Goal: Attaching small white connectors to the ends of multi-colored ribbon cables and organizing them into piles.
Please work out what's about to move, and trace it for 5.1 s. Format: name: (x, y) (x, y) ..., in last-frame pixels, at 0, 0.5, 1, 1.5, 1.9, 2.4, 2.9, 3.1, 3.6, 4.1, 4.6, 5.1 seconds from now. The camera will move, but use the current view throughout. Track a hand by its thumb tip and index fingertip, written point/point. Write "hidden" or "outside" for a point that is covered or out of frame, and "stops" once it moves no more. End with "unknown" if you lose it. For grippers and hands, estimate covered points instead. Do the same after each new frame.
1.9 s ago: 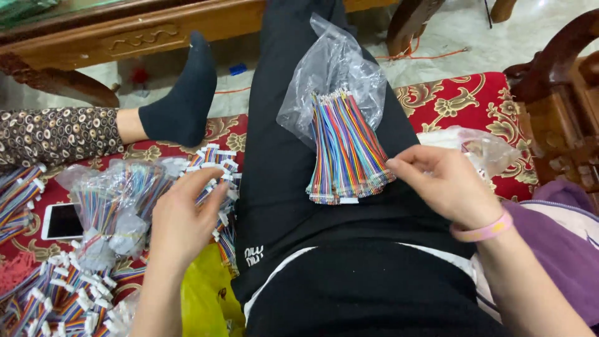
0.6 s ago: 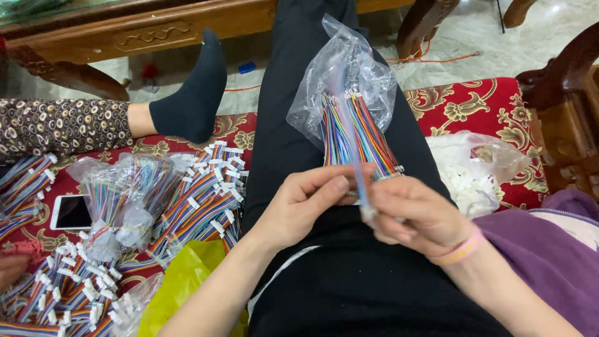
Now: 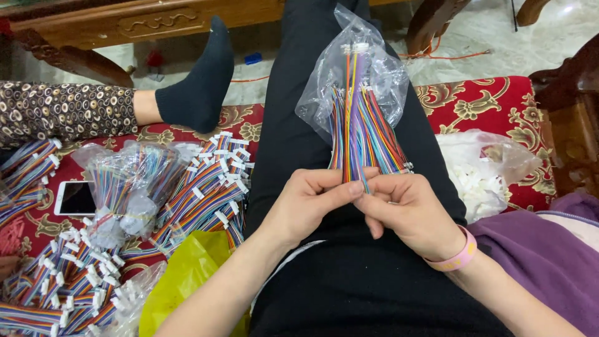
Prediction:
rainbow ribbon cable: (354, 126) (332, 145) (307, 156) (311, 207) (313, 212) (313, 212) (317, 207) (317, 198) (305, 203) (311, 186) (312, 187) (306, 193)
left hand: (368, 181)/(374, 187) (355, 159)/(361, 164) (287, 108)/(309, 105) (349, 173)/(347, 197) (348, 185)/(356, 190) (348, 183)/(357, 190) (352, 183)/(359, 192) (345, 175)/(350, 185) (337, 174)/(345, 175) (331, 171)/(340, 168) (334, 172)/(344, 170) (332, 173)/(343, 176)
right hand: (357, 199)/(352, 214) (349, 212)/(355, 226) (333, 217)/(362, 235) (350, 157)/(338, 161) (354, 152)/(375, 192) (355, 154)/(375, 191) (351, 154)/(342, 161) (352, 151)/(336, 158) (350, 154)/(374, 194) (351, 154)/(352, 182) (351, 161)/(336, 164) (350, 159)/(333, 172)

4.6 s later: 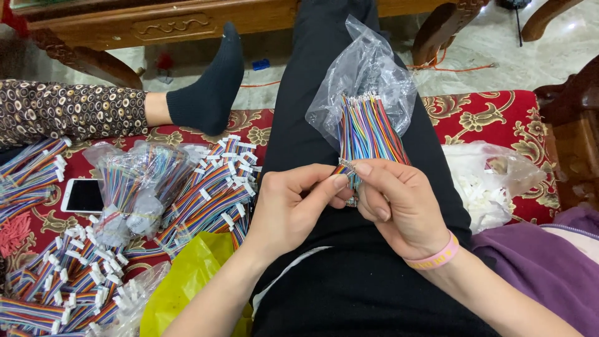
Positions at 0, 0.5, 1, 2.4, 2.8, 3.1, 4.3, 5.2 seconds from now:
rainbow ribbon cable: (320, 193) (314, 199) (320, 196) (293, 223) (298, 225) (296, 225) (277, 232) (284, 229)
small white connector: hidden hidden hidden (344, 185) (342, 198) (341, 200) (338, 210) (336, 213)
handful of small white connectors: hidden (384, 200) hidden (374, 201) (368, 219) (371, 223) (374, 226) (372, 229)
left hand: (343, 179)/(353, 178) (341, 180)/(351, 184) (344, 183)/(352, 182) (328, 200)/(337, 201) (335, 211)/(342, 218) (331, 214)/(342, 215) (323, 220)/(327, 227) (325, 223)/(327, 231)
right hand: (359, 169)/(344, 172) (358, 167)/(342, 179) (354, 160)/(345, 173) (352, 192)/(336, 167) (347, 200)/(332, 188) (347, 206)/(333, 195) (344, 213)/(331, 201) (339, 214)/(330, 209)

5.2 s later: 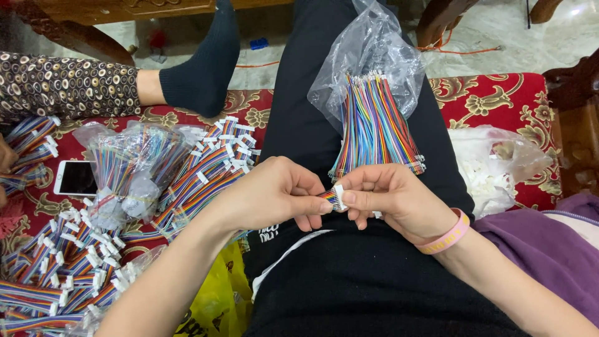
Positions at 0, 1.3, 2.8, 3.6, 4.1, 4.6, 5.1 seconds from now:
rainbow ribbon cable: (285, 213) (303, 189) (234, 180) hidden hidden hidden hidden
small white connector: (340, 198) (343, 180) (264, 152) hidden hidden hidden hidden
handful of small white connectors: (377, 213) (373, 182) (378, 190) (401, 174) hidden hidden hidden
left hand: (329, 208)/(331, 216) (325, 184)/(325, 197) (248, 153)/(253, 158) (346, 181)/(368, 150) (337, 181)/(350, 171) (386, 179)/(380, 165) (405, 168)/(424, 153)
right hand: (343, 199)/(334, 193) (345, 181)/(339, 175) (361, 162)/(336, 156) (398, 164)/(366, 143) (388, 157)/(375, 166) (411, 166)/(425, 168) (420, 173)/(406, 177)

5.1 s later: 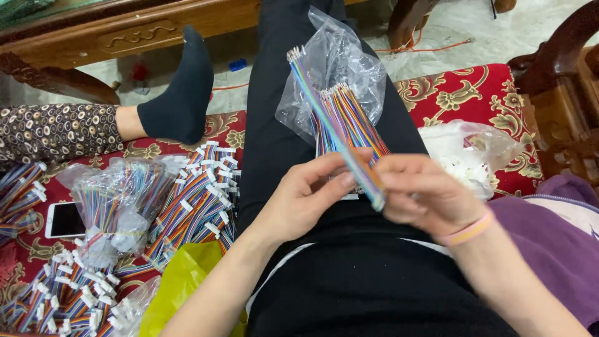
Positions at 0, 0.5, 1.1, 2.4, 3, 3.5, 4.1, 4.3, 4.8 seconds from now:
rainbow ribbon cable: (335, 129) (316, 126) (299, 149) (294, 221) stops
left hand: (361, 178)/(378, 161) (344, 180)/(352, 187) (304, 147)/(318, 139) (330, 195)/(330, 213) (320, 197)/(332, 201) (312, 203)/(321, 214) (324, 200)/(332, 204) stops
right hand: (384, 179)/(372, 184) (341, 190)/(341, 211) (326, 209)/(341, 236) (337, 159)/(362, 200) (331, 159)/(311, 174) (339, 155)/(318, 172) (331, 156)/(344, 201) (333, 155)/(360, 208) (330, 161)/(347, 202)

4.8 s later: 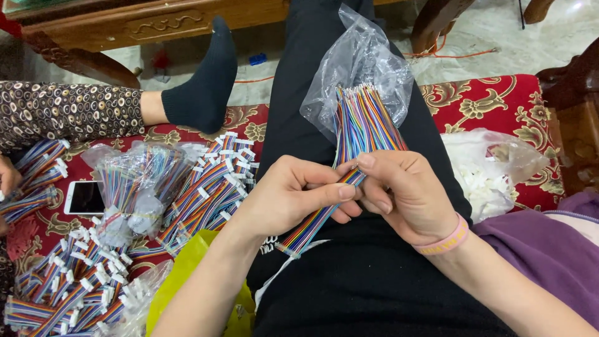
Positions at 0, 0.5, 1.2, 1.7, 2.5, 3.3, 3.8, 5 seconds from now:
rainbow ribbon cable: (320, 214) (320, 215) (319, 216) (315, 218) (328, 201) (319, 206) (297, 206) (290, 226)
small white connector: hidden hidden hidden hidden hidden hidden (356, 184) (346, 199)
handful of small white connectors: hidden hidden hidden hidden hidden hidden (368, 189) (372, 213)
left hand: (353, 193)/(359, 203) (353, 192)/(357, 202) (348, 196)/(358, 201) (356, 182)/(361, 195) (355, 188)/(357, 203) (351, 182)/(357, 193) (332, 183)/(339, 189) (328, 215)/(332, 224)
right hand: (360, 158)/(374, 200) (360, 159)/(372, 197) (361, 159)/(378, 209) (358, 154)/(342, 162) (363, 159)/(342, 162) (368, 152)/(388, 212) (360, 182)/(338, 156) (350, 199)/(338, 196)

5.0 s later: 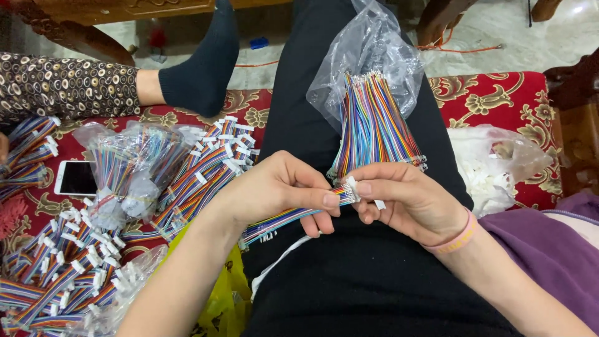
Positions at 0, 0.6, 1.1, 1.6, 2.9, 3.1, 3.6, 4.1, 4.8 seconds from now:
rainbow ribbon cable: (295, 214) (290, 213) (285, 214) (284, 215) (283, 201) (291, 193) (299, 191) (300, 188) (288, 185)
small white connector: (353, 188) (349, 188) (344, 191) (340, 191) (335, 193) (338, 187) (339, 181) (342, 178) (348, 170)
handful of small white connectors: (379, 204) (380, 204) (381, 206) (374, 187) (369, 191) (370, 185) hidden hidden hidden
left hand: (336, 204)/(339, 213) (336, 202)/(336, 212) (333, 201)/(332, 210) (334, 204)/(329, 213) (317, 200)/(328, 207) (320, 193)/(327, 202) (325, 182)/(322, 198) (327, 180)/(323, 195) (338, 184)/(323, 186)
right hand: (358, 189)/(344, 185) (355, 189)/(339, 183) (353, 194)/(338, 185) (344, 192)/(338, 187) (335, 189)/(330, 184) (342, 188)/(336, 182) (343, 181)/(337, 176) (345, 176)/(336, 171) (351, 169)/(342, 167)

